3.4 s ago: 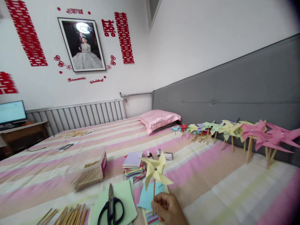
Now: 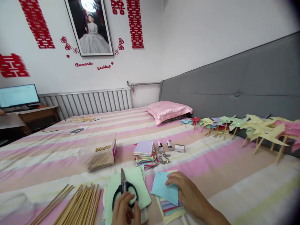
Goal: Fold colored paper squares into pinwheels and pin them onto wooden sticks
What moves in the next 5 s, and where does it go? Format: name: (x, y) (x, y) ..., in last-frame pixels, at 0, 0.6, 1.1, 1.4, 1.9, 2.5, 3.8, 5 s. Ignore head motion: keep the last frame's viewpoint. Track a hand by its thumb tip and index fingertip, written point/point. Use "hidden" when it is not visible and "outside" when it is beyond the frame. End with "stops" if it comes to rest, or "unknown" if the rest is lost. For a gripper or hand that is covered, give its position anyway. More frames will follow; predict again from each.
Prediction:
light blue paper square: (165, 187) (162, 179) (160, 199) (159, 211) (156, 213) (145, 202) (158, 213) (159, 214)
right hand: (185, 194)/(167, 183) (175, 179)/(168, 177) (166, 186)/(161, 182) (165, 191)/(162, 180) (169, 199)/(165, 198) (170, 207)/(162, 184) (162, 209)/(169, 213) (162, 209)/(168, 212)

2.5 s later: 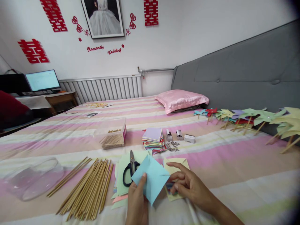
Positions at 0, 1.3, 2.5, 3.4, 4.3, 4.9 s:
light blue paper square: (151, 178) (163, 189) (164, 190) (164, 189) (162, 187) (154, 184)
left hand: (148, 172)/(149, 172) (157, 180)/(160, 180) (163, 187)/(163, 189) (163, 186)/(164, 191) (164, 185)/(164, 186) (156, 180)/(156, 178)
right hand: (174, 185)/(168, 166) (167, 186)/(173, 191) (167, 187)/(172, 189) (167, 185)/(173, 188) (168, 181)/(171, 161) (176, 176)/(177, 163)

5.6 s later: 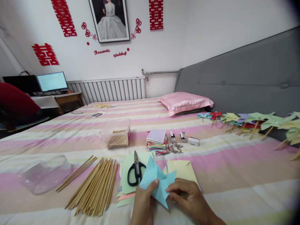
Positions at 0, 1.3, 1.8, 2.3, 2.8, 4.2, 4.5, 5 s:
light blue paper square: (158, 182) (161, 181) (161, 181) (164, 184) (170, 194) (165, 193) (157, 185) (156, 185)
left hand: (159, 179)/(159, 179) (166, 183)/(164, 190) (164, 182)/(163, 187) (167, 185)/(167, 186) (164, 183)/(166, 191) (164, 186)/(163, 187) (156, 179)/(156, 178) (156, 180)/(156, 181)
right hand: (168, 194)/(166, 194) (169, 184)/(172, 191) (169, 184)/(174, 186) (171, 182)/(174, 168) (175, 185)/(172, 169) (181, 172)/(182, 163) (177, 188)/(172, 181) (164, 202)/(162, 202)

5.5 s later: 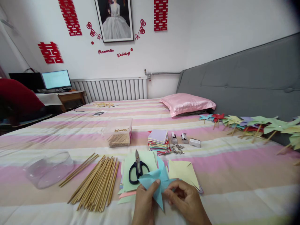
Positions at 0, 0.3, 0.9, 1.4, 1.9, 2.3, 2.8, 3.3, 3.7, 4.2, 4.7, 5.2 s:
light blue paper square: (159, 182) (161, 181) (163, 181) (163, 181) (167, 185) (172, 196) (173, 202) (165, 193) (155, 186) (157, 183) (160, 182) (162, 181)
left hand: (161, 179)/(160, 181) (163, 180)/(164, 179) (166, 182)/(166, 181) (164, 180)/(165, 177) (168, 184)/(169, 184) (168, 186)/(169, 187) (175, 201)/(169, 203) (166, 188)/(163, 191) (156, 180)/(151, 186) (158, 181)/(153, 188) (160, 180)/(160, 187) (162, 181)/(163, 187)
right hand: (165, 190)/(167, 194) (167, 185)/(169, 191) (168, 184)/(170, 191) (170, 184)/(177, 166) (171, 182)/(175, 168) (175, 187)/(174, 170) (178, 200)/(171, 173) (175, 185)/(176, 165) (167, 206)/(159, 202) (162, 197)/(162, 200) (166, 187)/(169, 195) (167, 187)/(170, 194)

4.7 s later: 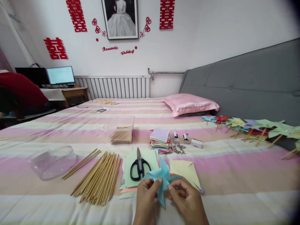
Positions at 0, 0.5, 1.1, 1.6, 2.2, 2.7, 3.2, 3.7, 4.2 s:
small metal thumbtack: hidden hidden hidden hidden hidden (182, 158) (193, 157) (185, 163) (166, 186)
right hand: (168, 184)/(171, 192) (168, 184)/(171, 191) (167, 186)/(170, 192) (190, 164)/(189, 162) (188, 164)/(183, 154) (188, 161)/(183, 158) (195, 157)/(194, 156) (188, 165)/(189, 164) (167, 188)/(166, 190)

